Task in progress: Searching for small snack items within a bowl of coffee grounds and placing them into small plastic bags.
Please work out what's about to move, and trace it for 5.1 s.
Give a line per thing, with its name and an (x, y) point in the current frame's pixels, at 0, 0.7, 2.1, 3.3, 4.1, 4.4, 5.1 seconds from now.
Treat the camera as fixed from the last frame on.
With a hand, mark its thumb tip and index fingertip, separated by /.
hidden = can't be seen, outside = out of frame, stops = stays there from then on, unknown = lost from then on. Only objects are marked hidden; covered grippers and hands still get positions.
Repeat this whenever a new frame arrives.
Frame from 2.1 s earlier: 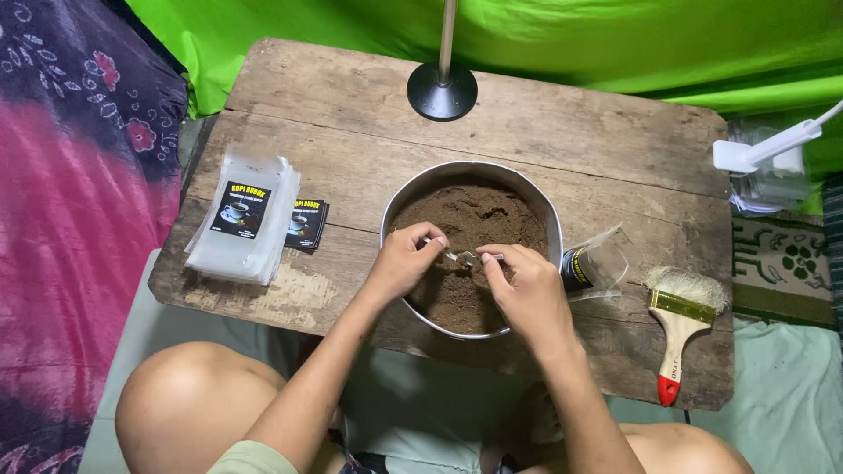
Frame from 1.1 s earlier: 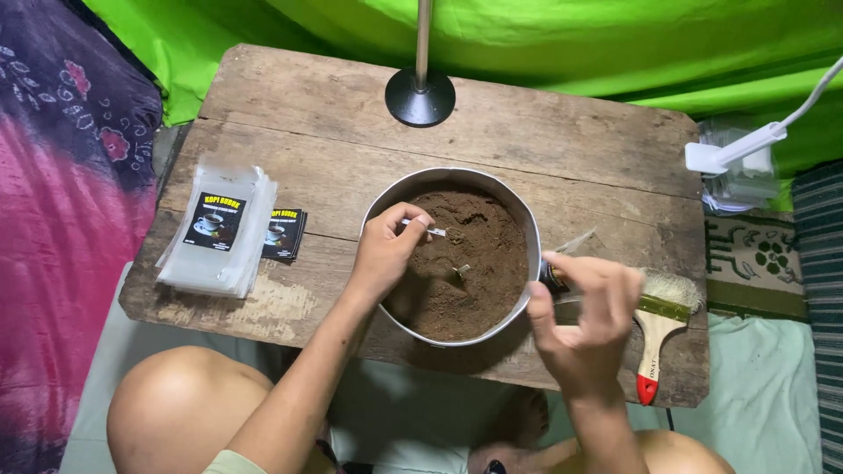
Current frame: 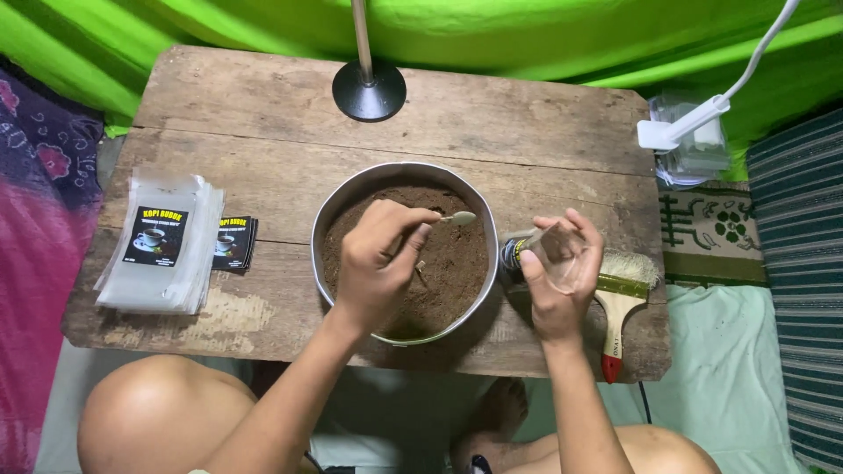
small metal spoon: (445, 219) (378, 252) hidden hidden hidden hidden hidden
small metal spoon: (419, 270) (419, 270) (427, 242) (423, 244) (425, 261) hidden hidden
left hand: (428, 220)/(442, 218) (367, 250)/(375, 248) (375, 235)/(378, 227) (402, 257)/(407, 250) (383, 260)/(391, 253) (380, 301)/(382, 298) (375, 238)/(375, 236)
right hand: (523, 250)/(573, 211) (501, 264)/(576, 209) (431, 242)/(426, 236) (430, 246)/(429, 244) (429, 258)/(428, 257) (435, 292)/(431, 289) (443, 250)/(443, 247)

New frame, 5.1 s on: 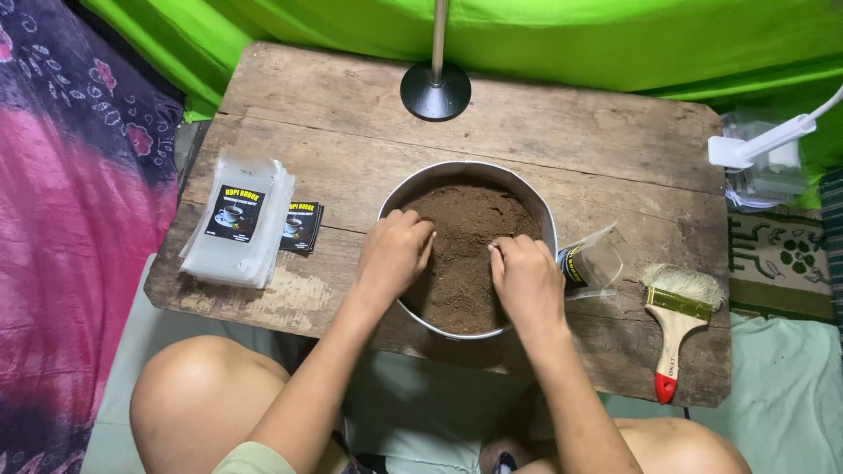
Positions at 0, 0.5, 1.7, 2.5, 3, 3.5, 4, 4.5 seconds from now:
small metal spoon: hidden hidden (481, 305) (485, 259) hidden hidden hidden hidden
left hand: (431, 233)/(431, 231) (440, 258)/(428, 263) (436, 276)/(433, 283) (445, 241)/(447, 237) (437, 219)/(438, 215) (455, 252)/(460, 254) (443, 260)/(438, 264) (433, 261)/(424, 265)
right hand: (496, 250)/(496, 247) (481, 258)/(478, 258) (484, 282)/(485, 288) (490, 252)/(489, 258) (490, 233)/(483, 232) (492, 233)/(485, 230) (487, 258)/(483, 252) (492, 264)/(490, 261)

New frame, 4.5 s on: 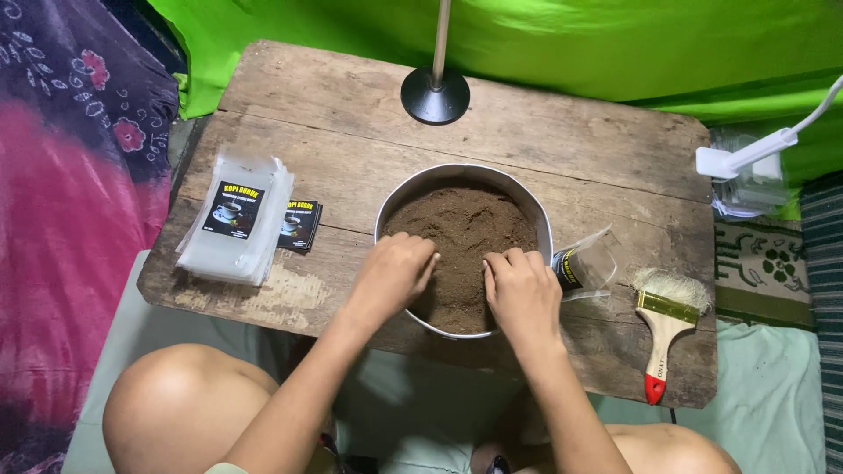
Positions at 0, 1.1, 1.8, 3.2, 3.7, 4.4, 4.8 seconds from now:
small metal spoon: hidden (422, 294) (443, 268) hidden hidden hidden hidden
small metal spoon: hidden (477, 288) (480, 259) hidden hidden hidden hidden
left hand: (432, 260)/(423, 264) (434, 273)/(426, 280) (444, 255)/(439, 261) (429, 239)/(435, 236) (441, 247)/(443, 247) (442, 258)/(437, 262) (432, 290)/(432, 292)
right hand: (490, 264)/(488, 261) (482, 270)/(483, 277) (489, 254)/(486, 253) (491, 236)/(486, 236) (492, 235)/(486, 232) (487, 253)/(485, 252) (493, 267)/(491, 263)

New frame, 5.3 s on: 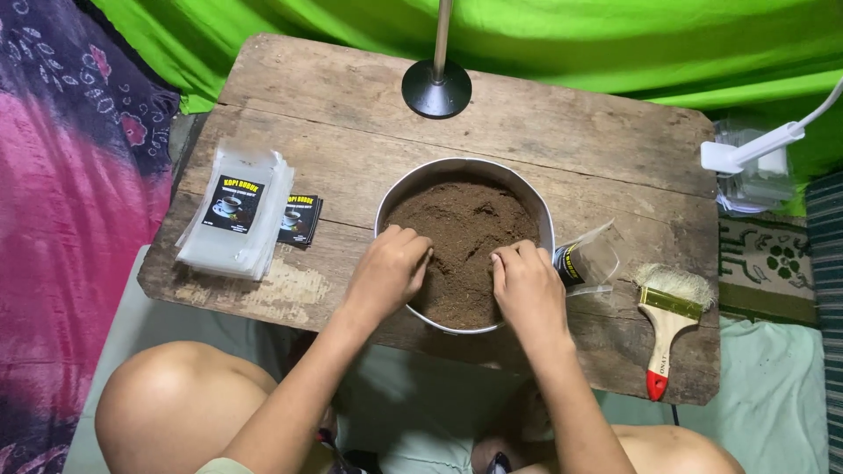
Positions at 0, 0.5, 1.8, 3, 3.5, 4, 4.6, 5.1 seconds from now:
small metal spoon: hidden hidden hidden hidden (474, 309) (476, 281) (480, 246) hidden
left hand: (423, 256)/(424, 256) (418, 240)/(415, 243) (448, 256)/(443, 262) (444, 293)/(438, 303) (456, 305)/(452, 313) (434, 267)/(427, 273) (442, 242)/(442, 246) (454, 249)/(456, 245)
right hand: (497, 258)/(497, 258) (498, 254)/(495, 257) (492, 259)/(486, 259) (494, 281)/(500, 292) (481, 287)/(480, 295) (494, 264)/(499, 272) (490, 237)/(485, 238) (496, 232)/(487, 232)

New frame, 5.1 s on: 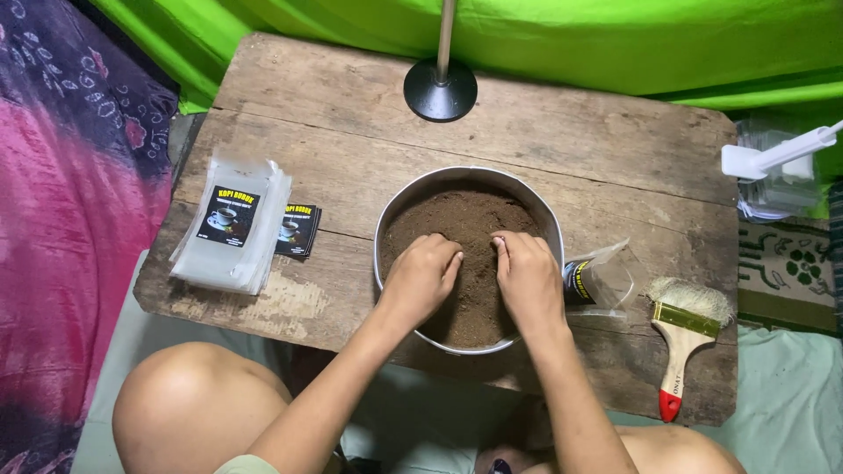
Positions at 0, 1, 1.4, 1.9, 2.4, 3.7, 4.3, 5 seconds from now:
small metal spoon: hidden hidden (482, 256) (484, 267) (481, 273) (481, 274) (485, 275) (475, 275)
left hand: (457, 258)/(461, 253) (436, 242)/(440, 236) (453, 263)/(457, 257) (437, 260)/(446, 262) (429, 248)/(440, 252) (435, 250)/(447, 254) stops
right hand: (502, 240)/(492, 239) (490, 243)/(481, 238) (492, 253)/(482, 250) (491, 267)/(484, 262) (489, 273)/(477, 268) (490, 274)/(475, 271) (495, 272)/(480, 269) (486, 277)/(470, 275)

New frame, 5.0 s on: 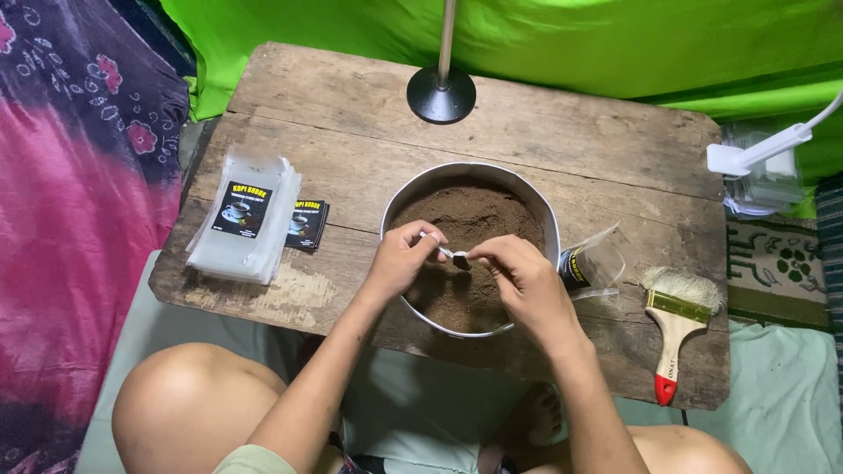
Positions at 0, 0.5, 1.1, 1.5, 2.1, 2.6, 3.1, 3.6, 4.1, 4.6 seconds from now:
small metal spoon: (444, 250) (444, 251) (445, 251) (445, 251) (444, 247) (443, 247) (440, 240) (472, 227) (516, 233) (539, 231)
small metal spoon: (473, 255) (476, 251) (481, 252) (475, 253) (473, 255) (484, 259) (490, 262) (481, 267) (481, 267) hidden
open labeled plastic bag with coffee grounds: (589, 263) (589, 263) (589, 263) (589, 263) (589, 263) (589, 263) (589, 263) (589, 263) (567, 263) (574, 265)
left hand: (437, 239)/(447, 243) (438, 239)/(447, 243) (437, 239)/(448, 243) (438, 239)/(449, 243) (438, 236)/(447, 240) (436, 237)/(447, 241) (430, 227)/(441, 230) (461, 218)/(470, 222) (502, 219)/(512, 222) (519, 237)/(533, 230)
right hand: (484, 258)/(469, 256) (485, 253)/(473, 253) (494, 252)/(479, 252) (486, 254)/(472, 253) (482, 256)/(469, 253) (498, 253)/(486, 253) (489, 276)/(488, 242) (628, 271)/(688, 228) (535, 264)/(574, 224) (549, 269)/(581, 230)

